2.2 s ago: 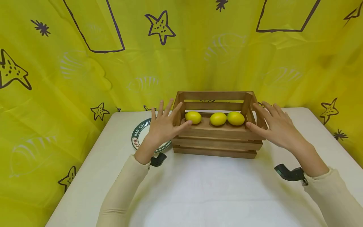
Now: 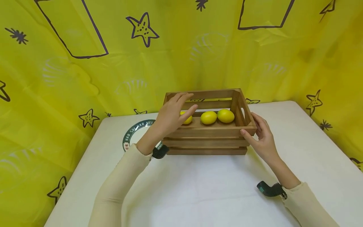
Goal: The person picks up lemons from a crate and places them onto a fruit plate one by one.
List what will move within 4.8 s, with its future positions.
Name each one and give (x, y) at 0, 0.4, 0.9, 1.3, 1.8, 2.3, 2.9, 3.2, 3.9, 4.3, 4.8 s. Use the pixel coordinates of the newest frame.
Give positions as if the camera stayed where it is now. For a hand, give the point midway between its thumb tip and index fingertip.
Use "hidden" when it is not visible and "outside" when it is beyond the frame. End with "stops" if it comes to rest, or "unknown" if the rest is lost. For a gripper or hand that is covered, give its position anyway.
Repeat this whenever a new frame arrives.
left hand: (197, 101) (201, 98) (209, 95) (211, 86) (224, 88) (234, 91) (239, 96) (239, 96) (240, 100) (237, 105) (237, 108)

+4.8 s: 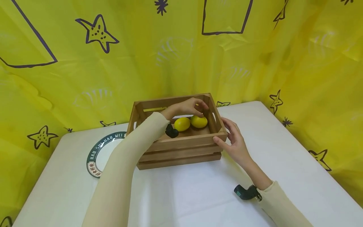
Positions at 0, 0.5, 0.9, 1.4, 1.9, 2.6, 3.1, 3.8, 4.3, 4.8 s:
yellow lemon: (199, 121) (199, 121) (200, 122) (199, 122) (198, 122) (199, 121) (198, 119) (198, 113) (192, 106) (178, 107)
left hand: (208, 112) (205, 119) (204, 122) (205, 121) (204, 120) (205, 120) (205, 118) (205, 112) (198, 105) (186, 104)

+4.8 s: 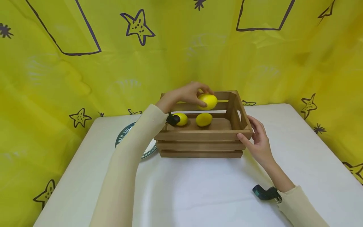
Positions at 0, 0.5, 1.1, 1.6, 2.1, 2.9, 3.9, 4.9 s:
yellow lemon: (207, 102) (194, 100) (177, 101) (158, 99) (143, 104) (146, 124) (148, 130) (149, 132)
left hand: (213, 100) (200, 98) (184, 100) (162, 98) (147, 103) (151, 123) (153, 127) (157, 97)

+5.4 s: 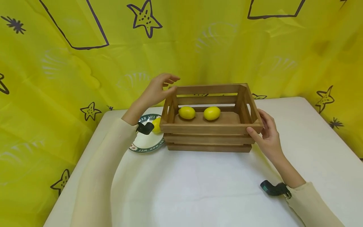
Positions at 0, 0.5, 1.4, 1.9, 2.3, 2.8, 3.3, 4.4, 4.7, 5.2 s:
yellow lemon: (212, 113) (212, 113) (212, 113) (212, 113) (212, 113) (212, 113) (210, 116) (213, 114) (218, 111) (222, 106)
left hand: (181, 83) (200, 78) (225, 88) (231, 94) (225, 101) (219, 112) (217, 114) (220, 114) (225, 110) (227, 106)

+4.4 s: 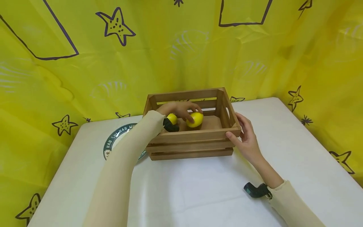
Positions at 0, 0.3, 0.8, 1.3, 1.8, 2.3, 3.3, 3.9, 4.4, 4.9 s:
yellow lemon: (195, 119) (199, 115) (201, 111) (205, 104) (198, 97) (187, 91) (154, 101) (136, 106) (123, 111) (125, 121)
left hand: (201, 118) (204, 114) (207, 110) (210, 102) (204, 94) (193, 88) (159, 98) (139, 103) (127, 108) (129, 117)

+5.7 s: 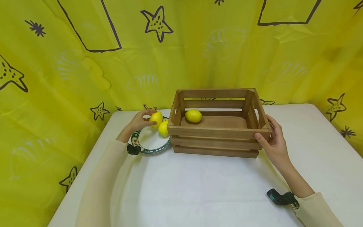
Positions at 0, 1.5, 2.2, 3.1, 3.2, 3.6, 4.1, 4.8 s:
left hand: (159, 117) (160, 113) (170, 98) (195, 100) (197, 102) (203, 107) (202, 111) (200, 115)

